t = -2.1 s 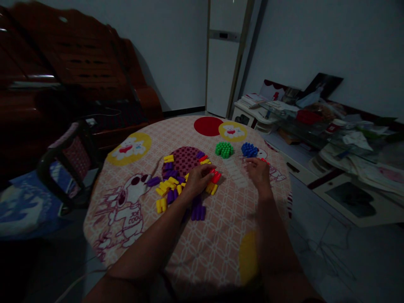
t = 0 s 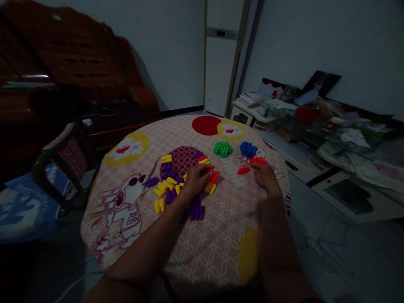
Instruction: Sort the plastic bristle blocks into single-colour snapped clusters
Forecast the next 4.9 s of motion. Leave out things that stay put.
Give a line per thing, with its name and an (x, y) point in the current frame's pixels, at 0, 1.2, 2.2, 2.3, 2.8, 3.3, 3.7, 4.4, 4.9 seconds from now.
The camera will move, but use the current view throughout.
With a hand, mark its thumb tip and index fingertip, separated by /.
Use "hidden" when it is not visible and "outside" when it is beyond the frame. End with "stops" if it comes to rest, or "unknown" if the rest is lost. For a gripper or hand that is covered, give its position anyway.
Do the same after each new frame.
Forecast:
red bristle block: (243, 170) (243, 170) (261, 170) (261, 170) (261, 169) (262, 168) (263, 166) (258, 170) (258, 170)
right hand: (255, 171)/(248, 164) (252, 170)/(249, 164) (268, 171)/(262, 169) (267, 170)/(262, 168) (266, 165)/(266, 167) unknown

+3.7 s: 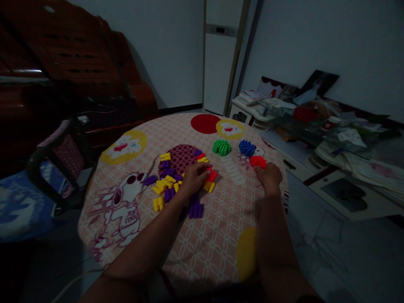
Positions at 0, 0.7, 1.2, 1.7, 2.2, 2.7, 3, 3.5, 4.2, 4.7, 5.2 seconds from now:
red bristle block: (261, 165) (257, 168) (257, 168) (257, 168) (257, 168) (257, 168) (257, 168) (257, 168) (254, 181) (253, 162) (254, 163)
red bristle block: (212, 175) (212, 174) (213, 174) (223, 166) (254, 161) (255, 161) (255, 161) (261, 173) stops
right hand: (257, 167)/(264, 169) (216, 169)/(215, 172) (216, 174)/(215, 173) (229, 167)/(227, 167) (262, 161)/(257, 160) (263, 161)/(257, 160) (262, 159)/(257, 159) (266, 172)/(266, 172) (260, 180)/(258, 182) (260, 162)/(256, 163) (265, 162)/(261, 163)

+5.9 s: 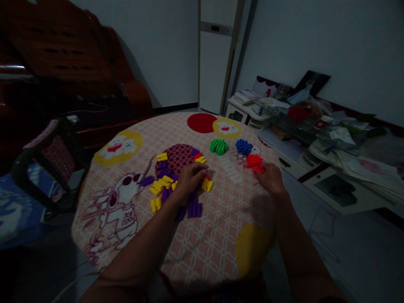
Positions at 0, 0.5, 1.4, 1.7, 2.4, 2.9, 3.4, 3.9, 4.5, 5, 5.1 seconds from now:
red bristle block: hidden hidden (205, 172) (221, 169) (248, 160) hidden hidden hidden hidden hidden hidden
red bristle block: (198, 156) (198, 156) (198, 156) (198, 156) (198, 156) (198, 156) (199, 156) (200, 157) (241, 157) (245, 160) (245, 160)
left hand: (206, 171)/(208, 169) (206, 171)/(208, 168) (160, 158)/(162, 155) (159, 158)/(160, 155) (161, 159)/(162, 156) (161, 159)/(163, 155) (162, 159)/(163, 156) stops
right hand: (256, 170)/(259, 171) (255, 166)/(258, 162) (201, 177)/(203, 175) (221, 165)/(217, 163) (250, 154)/(248, 154) (241, 153)/(242, 153) (195, 153)/(198, 150) (202, 158)/(196, 155) (244, 157)/(240, 154) (249, 159)/(244, 159) (250, 160)/(244, 160)

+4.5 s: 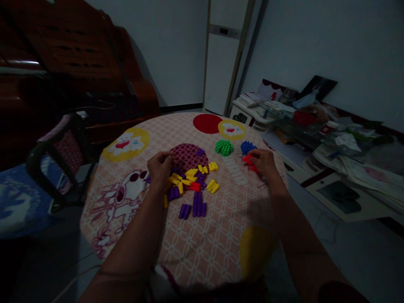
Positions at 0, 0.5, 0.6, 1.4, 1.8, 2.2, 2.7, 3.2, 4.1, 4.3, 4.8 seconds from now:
red bristle block: (196, 187) (196, 187) (196, 187) (196, 187) (196, 187) (195, 186) (233, 180) (224, 189) (256, 178) (258, 172) (259, 172)
yellow bristle block: hidden hidden hidden hidden hidden hidden (225, 175) (218, 180) (204, 170) stops
left hand: (171, 158)/(173, 155) (172, 158)/(174, 154) (172, 158)/(174, 154) (169, 157)/(170, 154) (168, 158)/(170, 154) (169, 158)/(170, 155) (171, 158)/(172, 155) (207, 171)/(210, 164) (206, 167)/(206, 169) stops
right hand: (250, 159)/(246, 156) (255, 162)/(249, 161) (255, 162)/(249, 162) (247, 162)/(241, 160) (197, 185)/(196, 184) (196, 186)/(192, 185) (232, 180)/(228, 177) (222, 187)/(220, 182) (258, 179)/(257, 176) (259, 173)/(259, 171) (260, 177)/(261, 176)

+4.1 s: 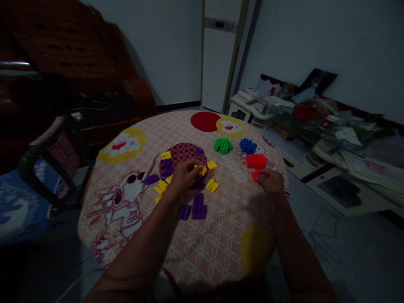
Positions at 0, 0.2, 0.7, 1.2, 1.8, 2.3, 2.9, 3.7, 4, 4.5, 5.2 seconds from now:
red bristle block: (256, 176) (258, 169) (259, 170) stops
yellow bristle block: (203, 170) (203, 170) (203, 170) (203, 170) (199, 167) (200, 166) (219, 166) (230, 161) stops
yellow bristle block: (212, 165) (212, 165) (212, 165) (212, 165) (212, 165) hidden hidden hidden hidden (204, 168) (211, 171)
left hand: (204, 166)/(204, 168) (205, 166)/(204, 168) (204, 165)/(204, 168) (203, 166)/(203, 168) (201, 167)/(201, 164) (199, 167)/(199, 162) (176, 162)/(177, 157) (189, 163)/(190, 159) (200, 170)/(200, 165) (199, 169)/(203, 165) (207, 168)/(209, 163)
right hand: (257, 177)/(257, 173) (259, 171)/(259, 168) (260, 175)/(261, 174) (259, 172)/(259, 174) (234, 167)/(232, 171) (208, 166)/(203, 162) (219, 169)/(215, 161) (232, 164)/(229, 161) (234, 165)/(229, 161) (232, 161)/(228, 159) (212, 168)/(206, 165)

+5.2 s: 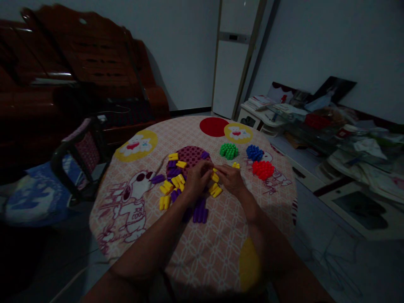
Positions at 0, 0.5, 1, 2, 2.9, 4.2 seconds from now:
yellow bristle block: (215, 175) (241, 161) (240, 163) (239, 167) stops
left hand: (211, 171)/(213, 167) (209, 174)/(213, 170) (211, 179)/(216, 176) (184, 172)/(186, 168) (225, 169)/(227, 167) (180, 155)/(180, 152)
right hand: (216, 172)/(211, 169) (245, 159)/(245, 159) (243, 161)/(242, 163) (244, 161)/(240, 165) stops

